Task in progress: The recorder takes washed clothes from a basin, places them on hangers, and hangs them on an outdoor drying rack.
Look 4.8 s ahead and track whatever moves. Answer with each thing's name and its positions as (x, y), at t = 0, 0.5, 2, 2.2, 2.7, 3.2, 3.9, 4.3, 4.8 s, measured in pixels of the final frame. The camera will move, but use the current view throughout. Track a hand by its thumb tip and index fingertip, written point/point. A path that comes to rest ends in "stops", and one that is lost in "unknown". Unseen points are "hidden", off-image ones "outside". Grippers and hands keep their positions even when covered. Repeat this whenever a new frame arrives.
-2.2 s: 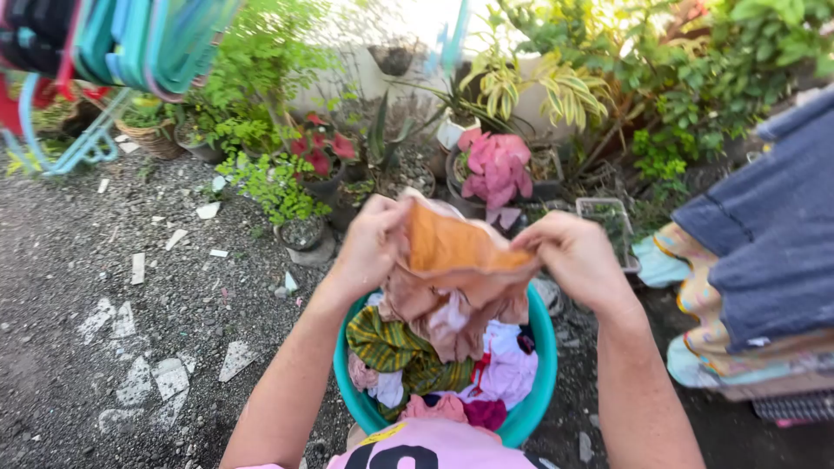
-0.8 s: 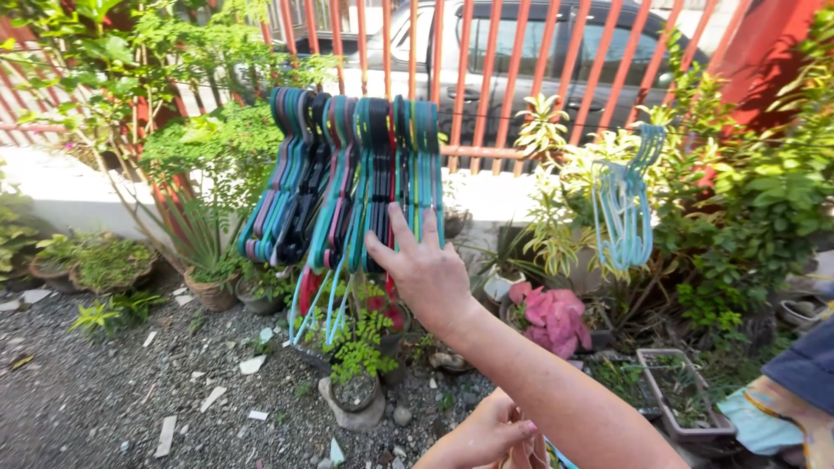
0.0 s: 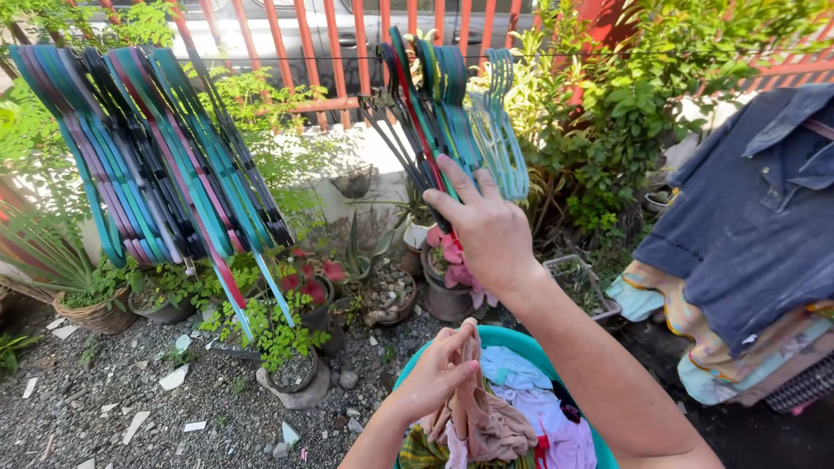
peach T-shirt: (476, 410) (481, 412) (559, 344) (565, 354) (552, 362) (535, 378) (541, 374) (516, 384) (545, 388)
bunch of colored plastic hangers: (433, 130) (517, 126) (508, 211) stops
teal plastic hanger: hidden hidden (542, 166) (561, 170) (614, 225) (631, 281) (639, 277) (565, 360) (555, 365)
left hand: (476, 369)/(474, 321) (486, 375)/(481, 327) (554, 304)/(538, 252) (553, 306)/(542, 259) (538, 320)/(530, 275) (514, 331)/(510, 295) (521, 333)/(520, 292) (477, 329)/(486, 298) (536, 357)/(553, 330)
right hand: (455, 214)/(431, 194) (535, 204)/(512, 184) (548, 186)/(543, 164) (565, 165)/(558, 147) (629, 254)/(624, 199) (670, 380)/(650, 351) (668, 354)/(654, 350) (656, 393)/(648, 387) (595, 390)/(589, 382)

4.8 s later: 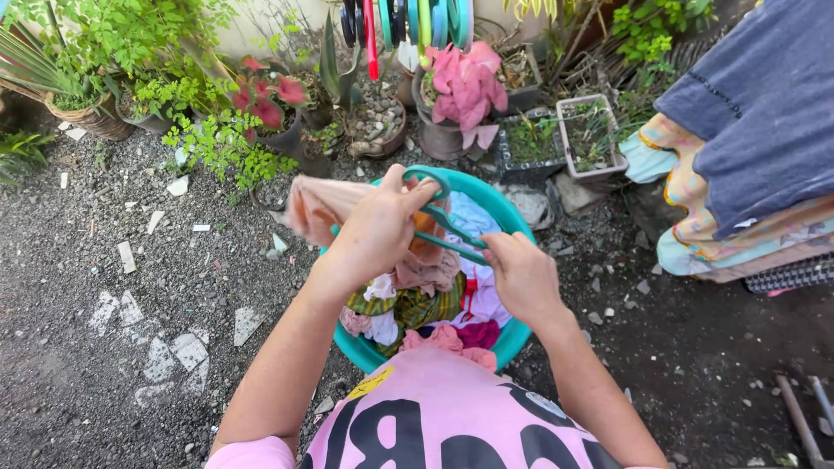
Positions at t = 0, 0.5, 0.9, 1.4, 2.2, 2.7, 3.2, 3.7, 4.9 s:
peach T-shirt: (410, 248) (389, 233) (372, 222) (385, 237) (436, 238) (455, 245) (615, 207) (705, 174) (746, 96)
teal plastic hanger: (440, 224) (440, 222) (421, 205) (353, 171) (462, 184) (537, 156) (785, 49) outside outside
left hand: (409, 214)/(437, 186) (398, 195)/(396, 187) (365, 167)/(367, 158) (293, 155)/(295, 148) (331, 126)/(331, 130) (390, 161)/(391, 125) (443, 168)/(446, 157) (443, 80)/(445, 76) (479, 121)/(486, 125)
right hand: (486, 253)/(484, 244) (477, 265)/(463, 261) (447, 246)/(449, 229) (517, 185)/(522, 197) (514, 202)/(527, 173) (590, 170)/(620, 149) outside outside outside

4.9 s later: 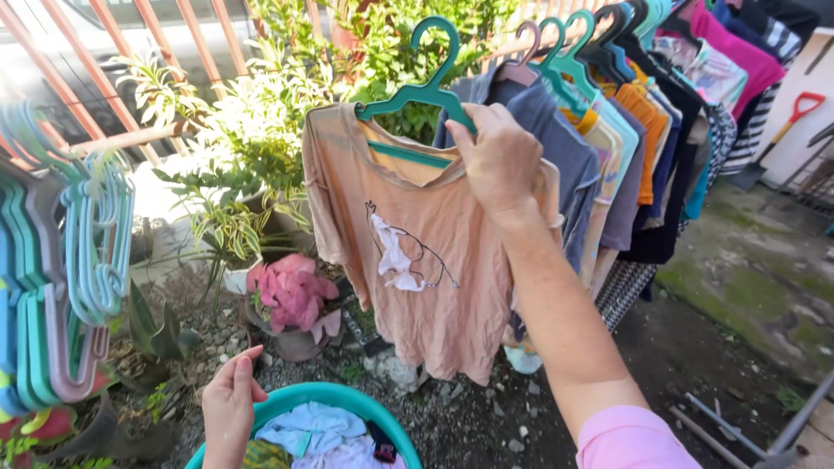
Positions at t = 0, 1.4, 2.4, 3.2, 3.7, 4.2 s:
peach T-shirt: (430, 248) (464, 197) (489, 201) (417, 304) stops
teal plastic hanger: (424, 104) (446, 100) (480, 113) hidden hidden hidden
green and yellow plaid garment: (265, 456) (265, 456) (265, 456) outside outside (229, 457)
left hand: (243, 357)/(258, 351) (304, 349)/(312, 338) (315, 400)/(321, 387) outside outside outside
right hand: (448, 123)/(461, 107) (504, 147)/(518, 125) (503, 313)/(515, 304) outside outside (326, 457)/(318, 449)

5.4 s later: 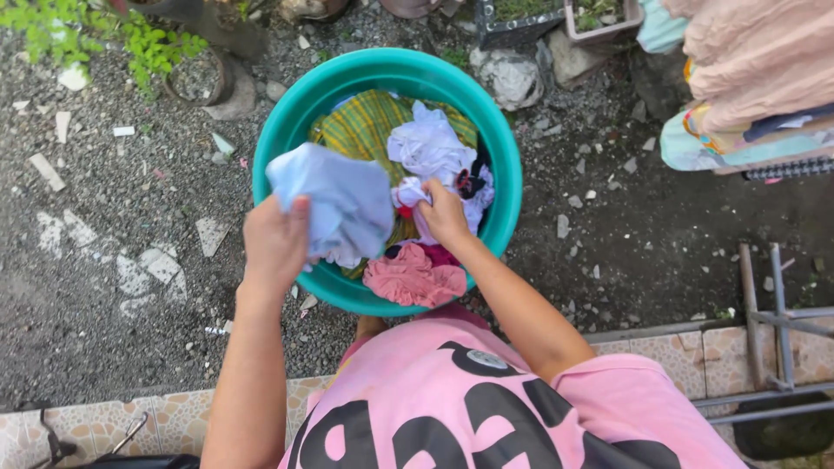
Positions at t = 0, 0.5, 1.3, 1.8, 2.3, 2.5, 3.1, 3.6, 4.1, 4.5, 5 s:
pink and red sleeveless jersey: (424, 206) (360, 197) (348, 180) (348, 173) (321, 193) (303, 190) (357, 180) (355, 187) (340, 172) (173, 228) (318, 159)
light blue garment: (336, 202) (266, 324) stops
left hand: (307, 195)/(304, 201) (403, 256)/(384, 188) (313, 200)/(276, 169) (351, 220)/(347, 218) (266, 180)/(280, 178) (253, 192)/(253, 156) (311, 180)/(302, 165) (329, 170)/(311, 135) (243, 136)/(256, 134) unknown
right hand: (422, 200)/(424, 187) (361, 199)/(363, 179) (396, 142)/(402, 117) (386, 230)/(379, 212) (349, 199)/(363, 150) (354, 179)/(349, 173) (383, 143)/(388, 127) (353, 153)/(361, 141) (422, 106)/(452, 90) (658, 131)/outside (509, 29)/(539, 7)

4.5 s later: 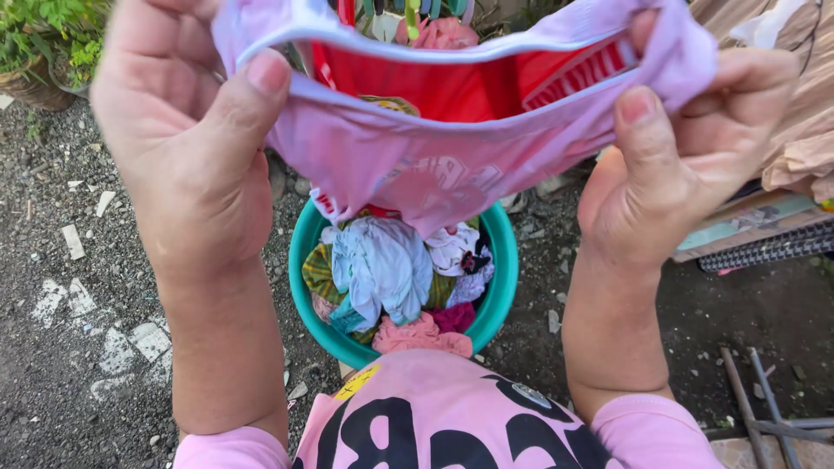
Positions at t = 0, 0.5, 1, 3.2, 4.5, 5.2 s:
pink and red sleeveless jersey: (450, 137) (416, 187) (394, 189) (372, 214) (409, 243) (394, 236)
black plastic hanger: hidden hidden hidden hidden (449, 186) (409, 168)
left hand: (294, 72)/(248, 7) (322, 125)/(317, 112) (303, 112)/(295, 110) (333, 122)/(332, 119) (397, 163)/(392, 158) (372, 180)/(370, 164)
right hand: (628, 98)/(680, 87) (539, 120)/(554, 111) (548, 124)/(570, 106) unknown

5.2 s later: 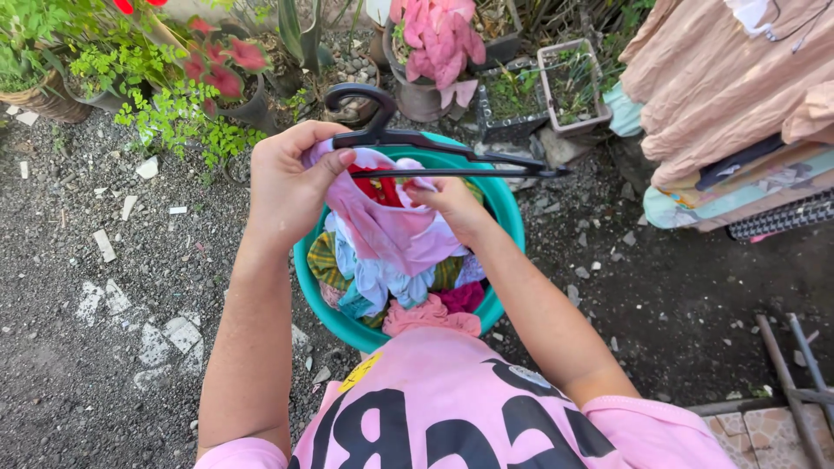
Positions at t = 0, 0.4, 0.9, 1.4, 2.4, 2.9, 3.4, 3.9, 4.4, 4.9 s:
pink and red sleeveless jersey: (388, 215) (403, 207) (416, 184) (416, 197) (501, 186) (689, 98) (833, 34) outside outside hidden
black plastic hanger: (391, 143) (373, 158) (347, 141) (385, 160) (510, 104) outside outside outside outside hidden
left hand: (355, 158)/(351, 142) (317, 177)/(311, 159) (316, 156)/(321, 135) (348, 156)/(352, 142) (403, 151)/(398, 125) outside (530, 93)/(539, 37) (525, 106)/(541, 70) (498, 118)/(511, 91) (469, 140)/(476, 120)
right hand: (413, 189)/(407, 183) (492, 158)/(490, 154) (524, 133)/(515, 114) (499, 181)/(503, 146) (642, 136)/(667, 115) outside outside outside outside unknown

